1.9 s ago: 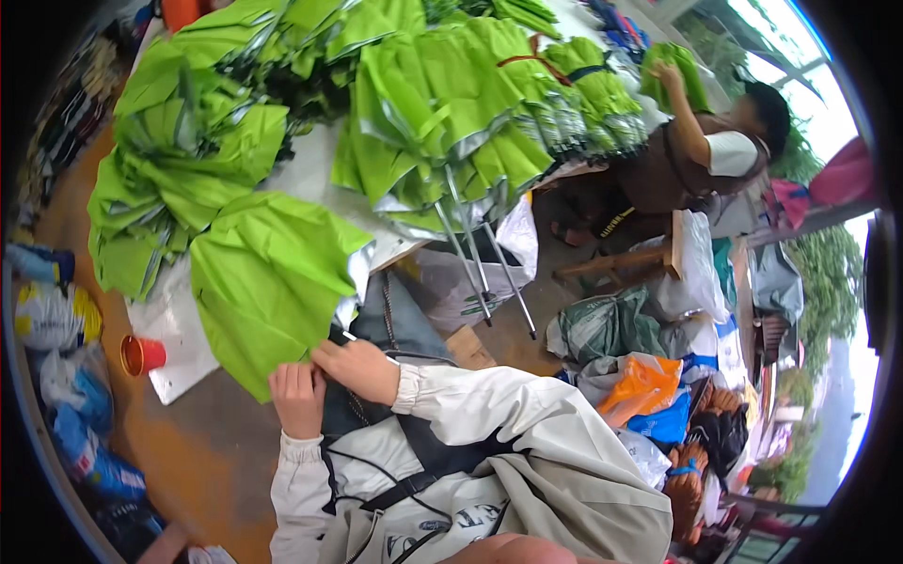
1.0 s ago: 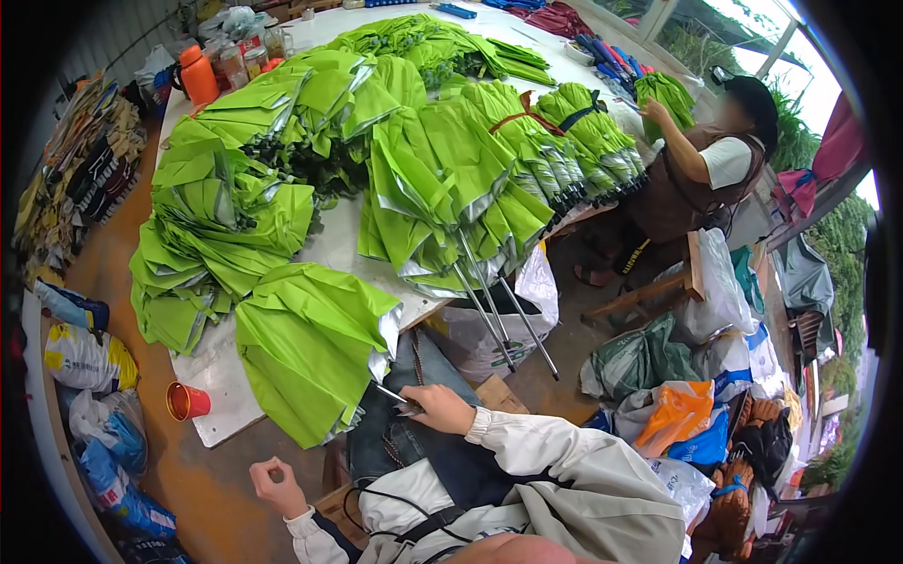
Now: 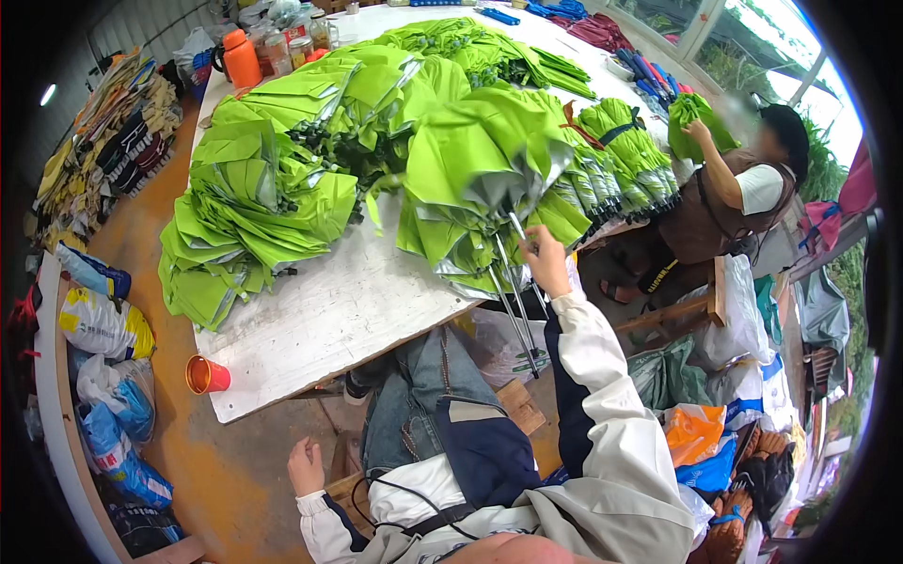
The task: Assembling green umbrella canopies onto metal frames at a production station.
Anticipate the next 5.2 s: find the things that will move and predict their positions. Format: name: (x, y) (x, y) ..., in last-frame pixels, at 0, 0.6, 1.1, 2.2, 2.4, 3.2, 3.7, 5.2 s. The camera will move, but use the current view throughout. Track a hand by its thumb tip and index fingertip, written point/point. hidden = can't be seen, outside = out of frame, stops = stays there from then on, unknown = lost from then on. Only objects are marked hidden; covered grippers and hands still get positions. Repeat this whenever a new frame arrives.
green folding umbrella: (240, 159) (240, 159) (240, 159) (295, 212) (344, 275) (352, 334) (362, 288) (344, 325)
small metal thread snips: hidden hidden hidden (372, 291) (420, 369) (405, 408) (403, 343) (475, 411)
left hand: (314, 447)/(306, 440) (316, 444)/(315, 445) (323, 432)/(321, 432) (344, 428)/(343, 431) (362, 423)/(360, 424) (395, 427)/(384, 430) (426, 506)/(409, 509) (420, 408)/(418, 398)
right hand: (520, 242)/(527, 235) (517, 262)/(521, 253) (478, 275)/(482, 268) (360, 291)/(368, 278) (401, 363)/(412, 353) (401, 417)/(390, 401) (386, 357)/(387, 343) (465, 414)/(453, 392)

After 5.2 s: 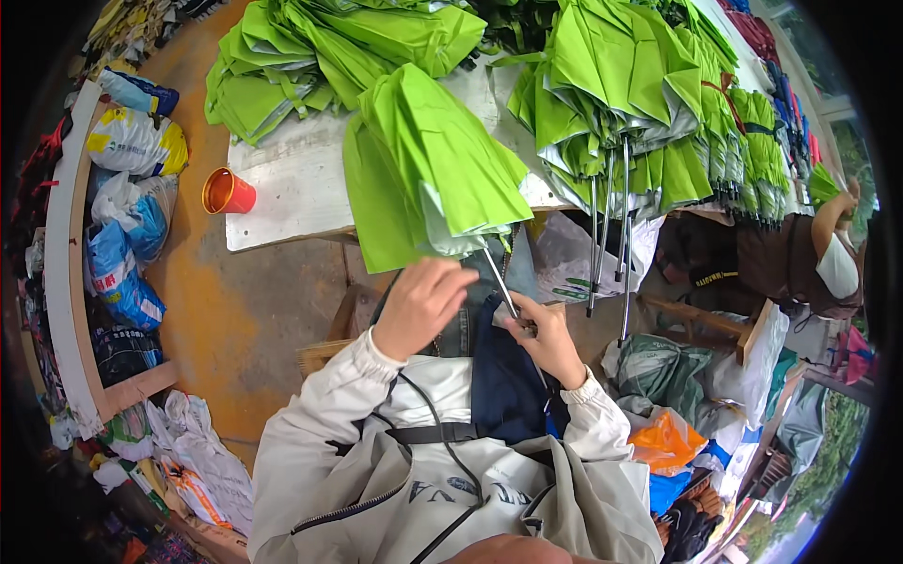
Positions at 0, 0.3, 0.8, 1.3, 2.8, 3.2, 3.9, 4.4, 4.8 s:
small metal thread snips: (519, 323) (525, 317) (505, 240) (501, 286) (456, 289) (452, 294) (446, 291) (443, 293) (428, 300)
left hand: (468, 297)/(472, 285) (461, 260)/(466, 246) (431, 274)/(442, 265) (403, 286)/(412, 275) (409, 300)/(408, 284) (412, 300)/(406, 292) (411, 301)/(405, 292) (405, 298)/(399, 291) (402, 296)/(396, 291)
right hand: (508, 321)/(506, 292) (517, 319)/(505, 288) (506, 240)/(484, 216) (488, 269)/(473, 252) (426, 291)/(425, 283) (427, 294)/(428, 284) (420, 295)/(428, 278) (427, 302)/(426, 281) (432, 309)/(432, 283)

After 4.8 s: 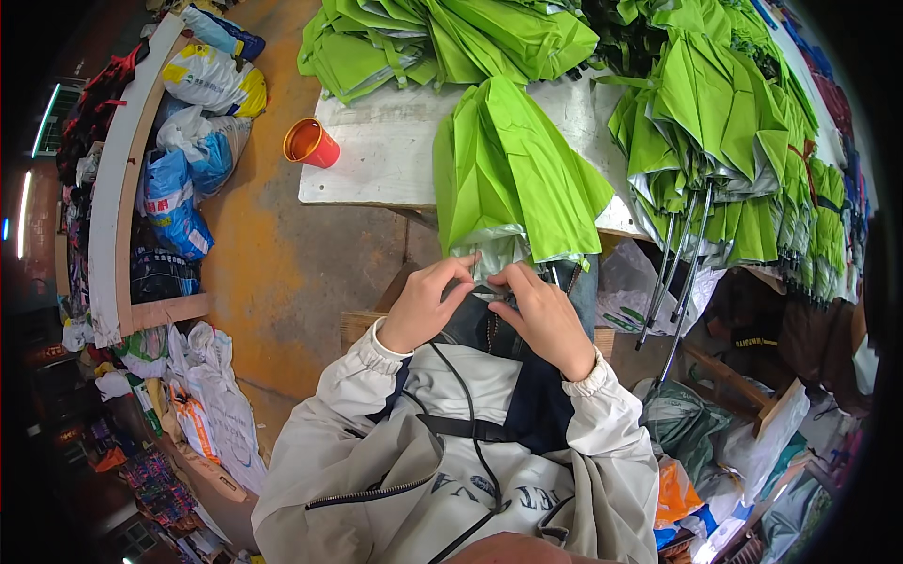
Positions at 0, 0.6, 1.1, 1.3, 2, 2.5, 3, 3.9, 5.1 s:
small metal thread snips: (492, 295) (497, 291) hidden hidden hidden hidden hidden (513, 285) (564, 313)
left hand: (468, 285)/(463, 279) (474, 284)/(472, 272) (473, 280)/(471, 253) (472, 281)/(472, 258) (475, 278)/(473, 255) (477, 274)/(474, 252) (480, 274)/(475, 261) (262, 291)/(243, 291) (473, 287)/(477, 276)
right hand: (494, 305)/(500, 280) (496, 304)/(500, 288) (483, 293)/(486, 279) (484, 292)/(487, 278) (483, 289)/(489, 276) (483, 287)/(489, 271) (488, 283)/(493, 272) (504, 296)/(494, 263) (538, 317)/(540, 272)

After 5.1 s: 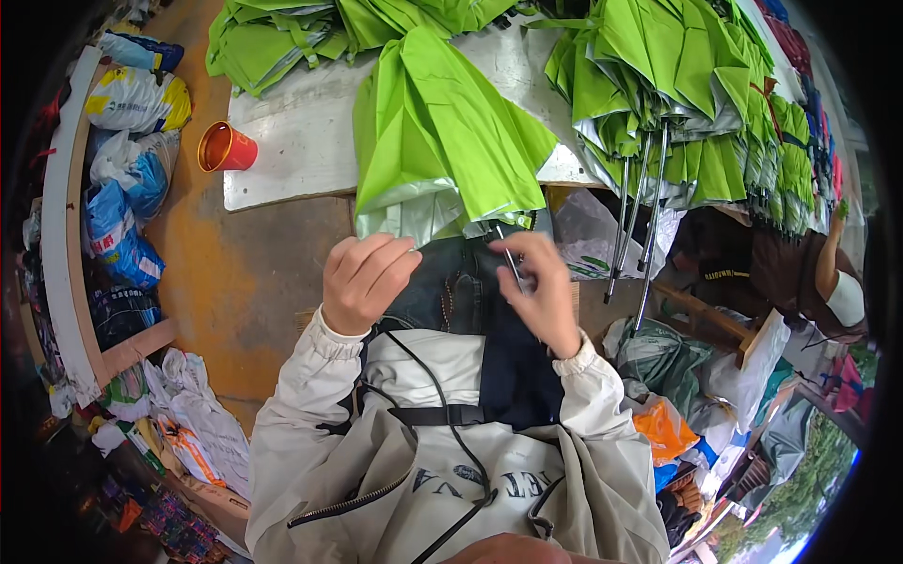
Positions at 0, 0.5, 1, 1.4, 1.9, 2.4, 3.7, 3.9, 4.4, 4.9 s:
small metal thread snips: (522, 279) (525, 236) (525, 224) (473, 274) (464, 279) (455, 280) hidden hidden hidden hidden
left hand: (418, 268)/(420, 257) (467, 238)/(469, 231) (428, 249)/(427, 247) (424, 253)/(426, 251) (422, 263)/(424, 251) (421, 265)/(415, 262) (428, 260)/(420, 257) (433, 259)/(423, 255) (438, 256)/(430, 253) (439, 257)/(432, 255)
right hand: (495, 287)/(490, 239) (508, 233)/(506, 203) (514, 220)/(514, 187) (456, 271)/(447, 256) (454, 287)/(442, 264) (444, 288)/(439, 265) (439, 270)/(444, 260) (443, 269)/(449, 257) (448, 265)/(452, 252) (450, 262)/(455, 251)

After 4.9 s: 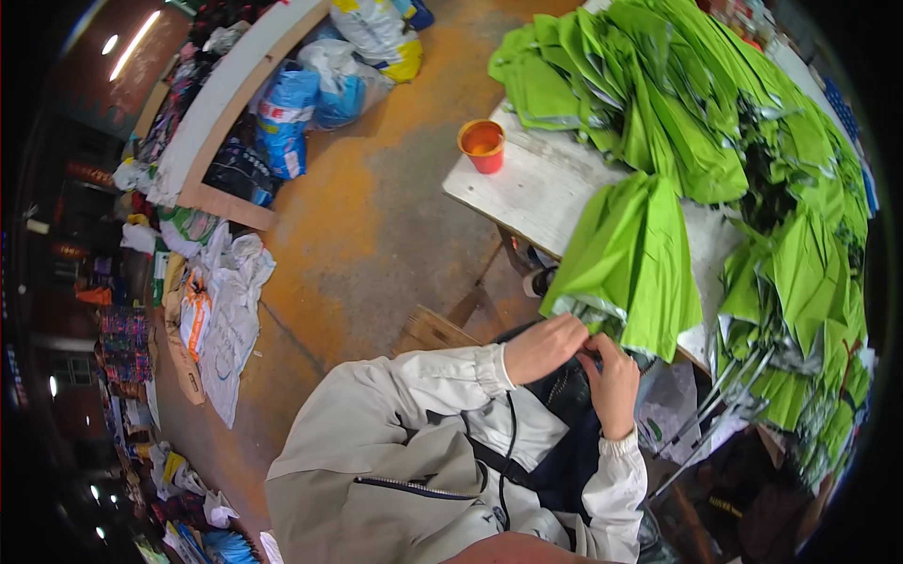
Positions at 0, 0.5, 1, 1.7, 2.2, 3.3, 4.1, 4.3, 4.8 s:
small metal thread snips: hidden hidden hidden (591, 351) (594, 358) (595, 364) (579, 391) hidden hidden
left hand: (575, 347)/(573, 342) (572, 347)/(569, 341) (574, 344)/(571, 337) (570, 334)/(570, 329) (335, 202)/(327, 205) (305, 220)/(301, 209) (564, 346)/(577, 342) (555, 339)/(569, 335) (546, 331)/(561, 330)
right hand: (582, 356)/(591, 351) (577, 357)/(587, 351) (579, 351)/(589, 347) (579, 356)/(589, 340) (581, 357)/(590, 346) (581, 359)/(589, 345) (565, 381)/(561, 382) (590, 385)/(587, 373) (585, 382)/(601, 356)

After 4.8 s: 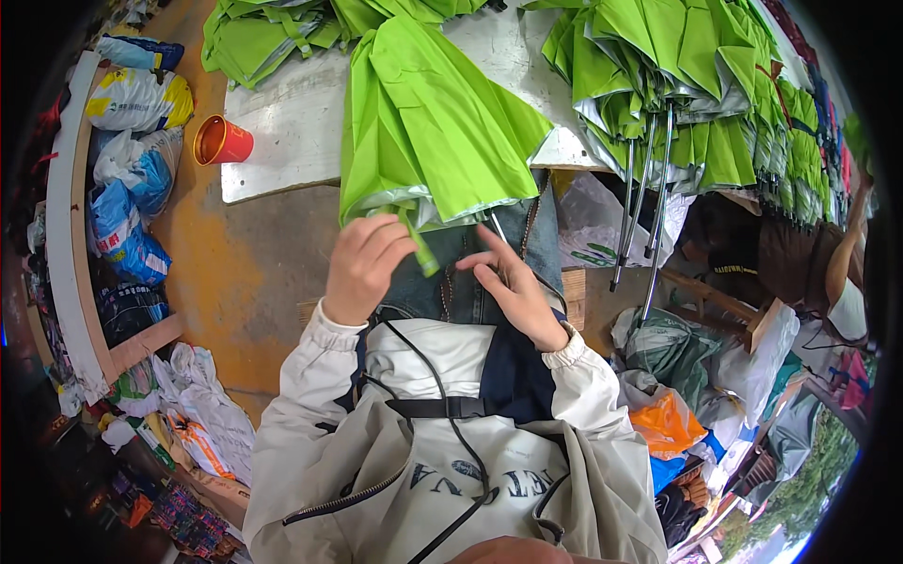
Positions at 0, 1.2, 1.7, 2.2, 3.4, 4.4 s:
small metal thread snips: hidden hidden (464, 269) (472, 253) (454, 246) (460, 244)
left hand: (393, 252)/(404, 242) (435, 238)/(434, 232) (437, 239)/(439, 234) (436, 239)/(429, 232) unknown
right hand: (476, 269)/(479, 230) (466, 264)/(449, 243) (467, 265)/(450, 244) (461, 265)/(458, 229) (458, 255)/(461, 236) (466, 252)/(463, 237)

